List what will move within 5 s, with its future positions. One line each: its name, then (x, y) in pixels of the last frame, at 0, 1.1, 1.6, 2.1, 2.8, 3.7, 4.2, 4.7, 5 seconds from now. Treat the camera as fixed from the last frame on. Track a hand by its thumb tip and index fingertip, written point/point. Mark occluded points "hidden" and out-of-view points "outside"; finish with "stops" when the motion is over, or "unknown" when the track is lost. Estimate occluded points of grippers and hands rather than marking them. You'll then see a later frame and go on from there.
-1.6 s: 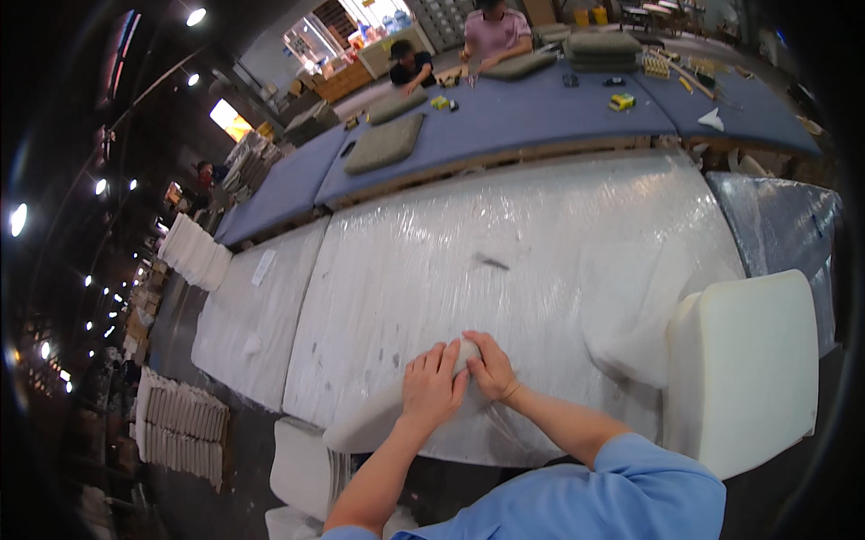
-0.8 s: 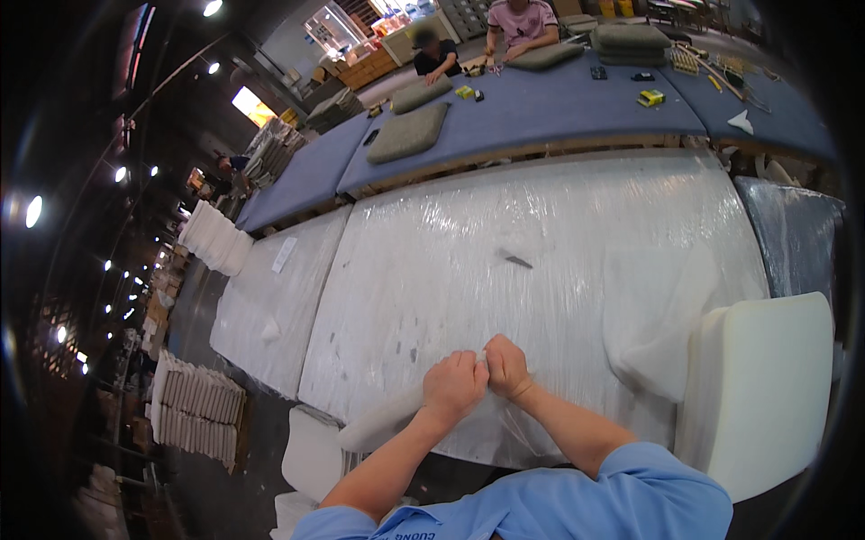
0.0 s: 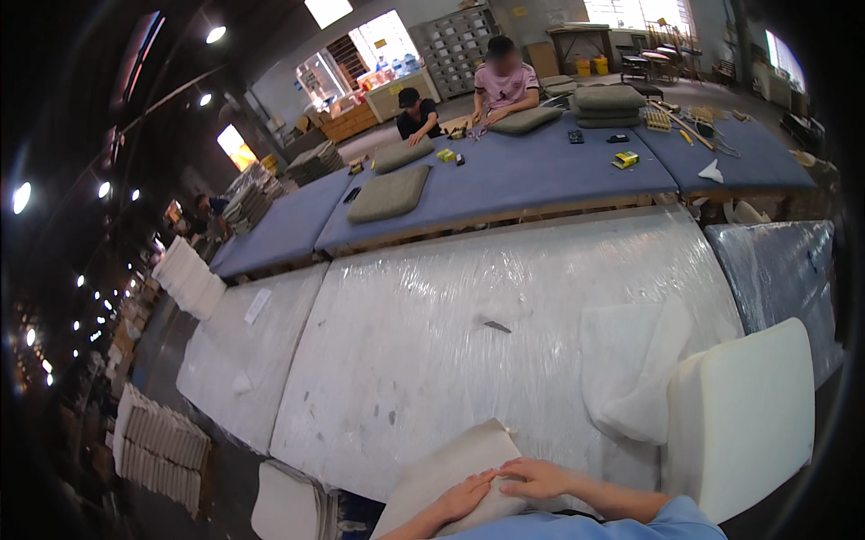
beige fabric-covered seat cushion: (449, 479) (471, 490) (458, 490) (427, 473) (462, 460) (468, 467) (449, 473) (454, 465) (430, 472)
left hand: (488, 485)/(494, 472) (486, 442)/(493, 438) (395, 513)/(400, 512) (327, 494)/(342, 485) (355, 443)/(373, 434) (456, 414)/(471, 392) (442, 504)/(432, 452) (430, 511)/(428, 450) (421, 520)/(416, 461)
right hand: (502, 487)/(501, 475) (486, 459)/(495, 441) (526, 487)/(513, 474) (482, 407)/(475, 421) (587, 429)/(568, 429) (460, 498)/(503, 462) (472, 481)/(489, 434) (482, 461)/(492, 429) (431, 482)/(431, 445)

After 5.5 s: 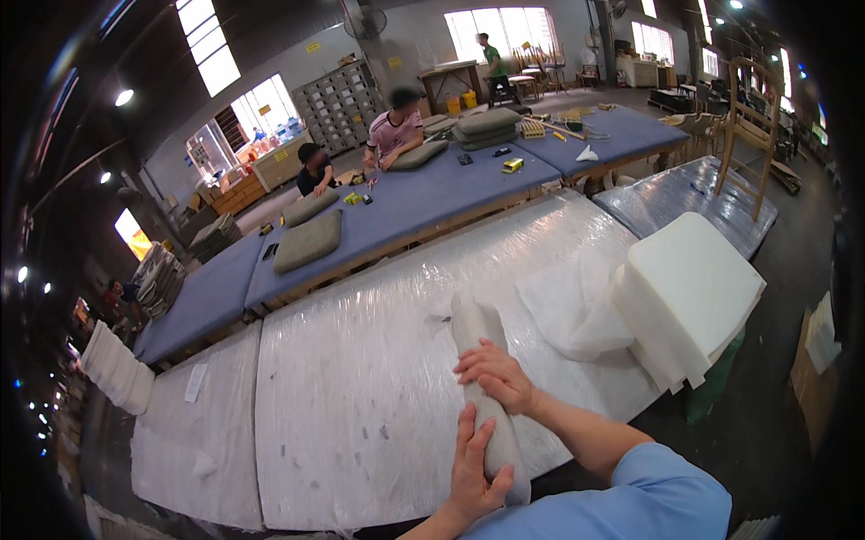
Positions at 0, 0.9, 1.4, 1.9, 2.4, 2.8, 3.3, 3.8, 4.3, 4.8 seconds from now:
beige fabric-covered seat cushion: (489, 405) (482, 416) (511, 411) (515, 420) (516, 421) (511, 420) (505, 421) (504, 419) (506, 425) (540, 406)
left hand: (508, 466)/(489, 423) (455, 435)/(454, 398) (509, 444)/(490, 407) (494, 376)/(485, 358) (478, 324)/(488, 326) (482, 324)/(494, 328) (490, 310)/(504, 326) (472, 309)/(489, 322) (482, 299)/(497, 316) (485, 406)/(468, 400)
right hand: (480, 380)/(465, 384) (451, 318)/(441, 325) (489, 357)/(476, 350) (511, 400)/(523, 350) (502, 308)/(502, 320) (495, 299)/(502, 320) (489, 287)/(499, 307) (480, 292)/(484, 302) (480, 297)/(489, 310) (548, 281)/(551, 295)

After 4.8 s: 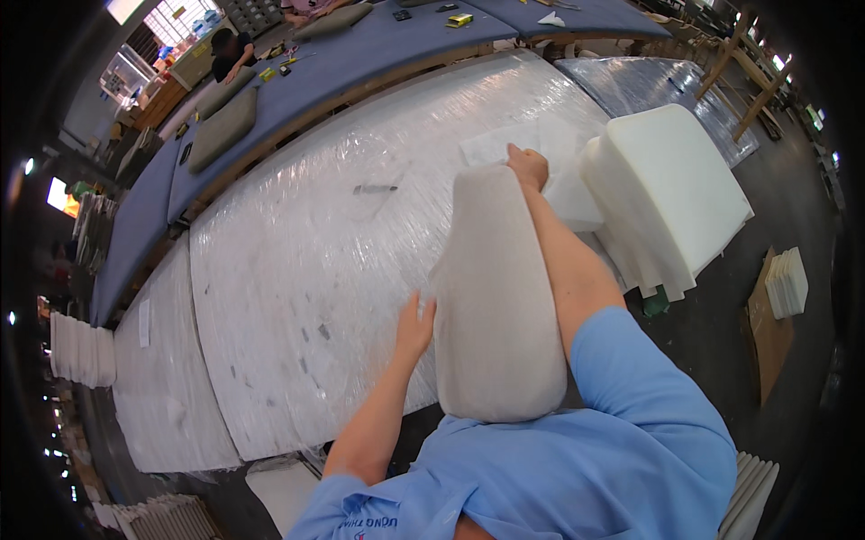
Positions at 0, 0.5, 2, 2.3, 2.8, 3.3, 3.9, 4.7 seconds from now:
beige fabric-covered seat cushion: (495, 297) (476, 312) (422, 383) (447, 386) (458, 392) (457, 394) (451, 384) (450, 384)
left hand: (430, 297)/(411, 288) (365, 361)/(379, 353) (404, 417)/(395, 399) (423, 394)/(411, 378) (422, 371)/(407, 359) (421, 341)/(397, 325) (409, 319)/(408, 320) (413, 327)/(402, 325)
right hand: (504, 146)/(508, 163) (551, 182)/(542, 201) (483, 373)/(484, 346) (472, 367)/(478, 335) (442, 335)/(447, 313) (430, 304)/(428, 302) (421, 307)/(426, 308) (425, 316)/(428, 312)

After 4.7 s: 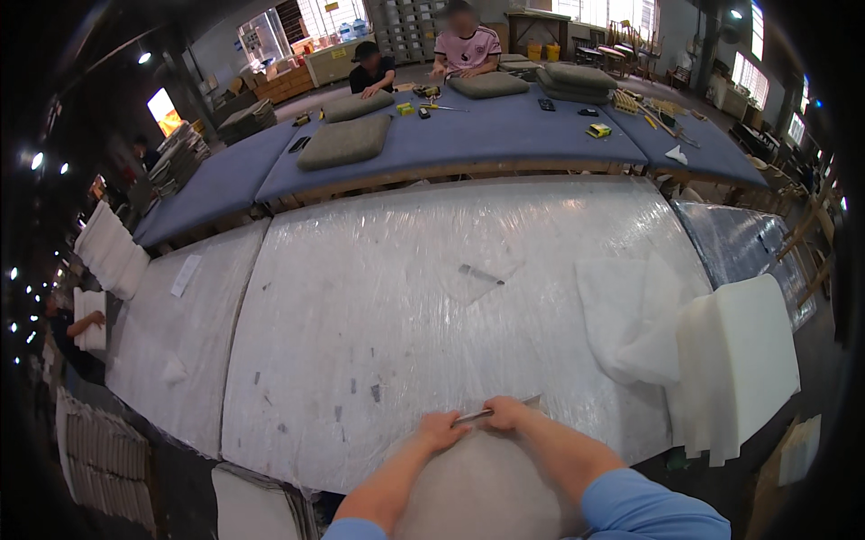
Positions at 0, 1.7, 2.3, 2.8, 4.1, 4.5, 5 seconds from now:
beige fabric-covered seat cushion: (480, 489) (473, 494) (473, 494) (475, 488) (475, 485) (470, 479) (460, 477)
left hand: (469, 425)/(457, 417) (414, 435)/(400, 436) (409, 425)/(402, 436) (405, 421)/(399, 433) (433, 470)/(425, 456) (426, 452)/(420, 441) (385, 496)/(398, 483)
right hand: (483, 417)/(486, 413) (514, 390)/(523, 398) (515, 392)/(522, 402) (510, 385)/(517, 394) (510, 459)/(505, 440) (496, 433)/(489, 422) (603, 423)/(589, 419)

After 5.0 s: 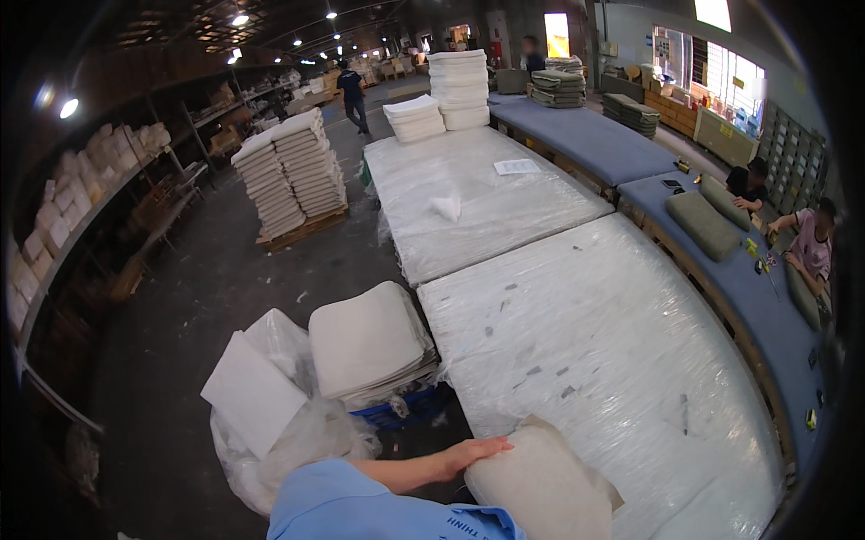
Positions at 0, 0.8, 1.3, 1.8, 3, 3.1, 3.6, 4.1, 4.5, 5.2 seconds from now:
beige fabric-covered seat cushion: (543, 489) (593, 479) (585, 480) (592, 468) (574, 469) (567, 471) (569, 467) (572, 465) (549, 463) (563, 492)
left hand: (504, 444)/(514, 447) (554, 395)/(565, 402) (524, 379)/(547, 396) (523, 362)/(541, 379) (530, 406)/(517, 382) (534, 434)/(523, 399) (556, 477)/(564, 444) (574, 483)/(570, 449) (578, 486)/(583, 457) (550, 426)/(532, 404)
right hand: outside (680, 510)/(667, 506) (667, 521)/(651, 510) (673, 509)/(648, 497) (575, 510)/(615, 470) (557, 513)/(601, 468) (555, 494)/(588, 444) (572, 484)/(580, 449) (629, 490)/(620, 472) (573, 454)/(564, 440)

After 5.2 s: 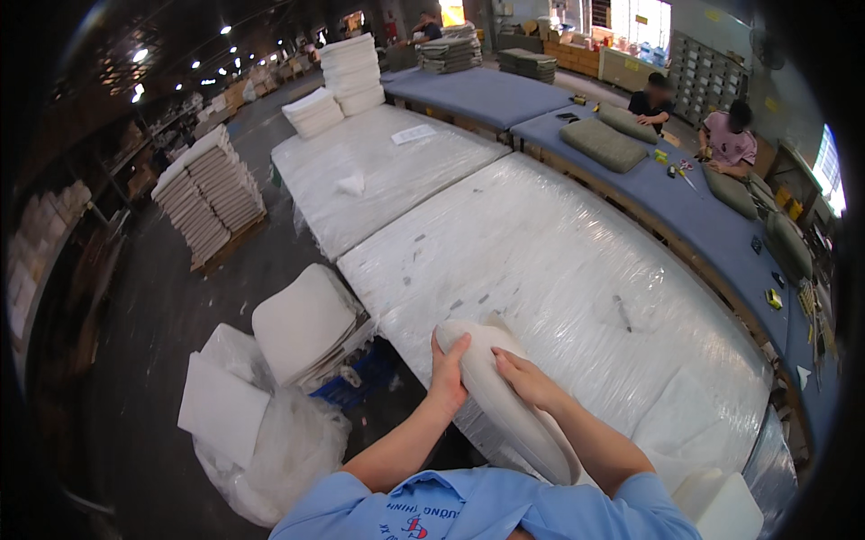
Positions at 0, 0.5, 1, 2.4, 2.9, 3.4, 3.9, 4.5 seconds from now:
beige fabric-covered seat cushion: (506, 400) (528, 371) (500, 337) (512, 363) (477, 381) (499, 376) (532, 357) (496, 359)
left hand: (465, 336)/(448, 323) (536, 388)/(499, 323) (498, 386)/(485, 341) (526, 257)/(523, 262) (423, 281)/(435, 285) (459, 328)/(456, 307) (566, 409)/(589, 386) (527, 395)/(539, 369)
right hand: (499, 359)/(492, 352) (553, 354)/(538, 312) (531, 359)/(519, 324) (511, 388)/(529, 342) (551, 434)/(529, 420) (584, 402)/(555, 398) (591, 415)/(591, 392) (587, 423)/(578, 410)

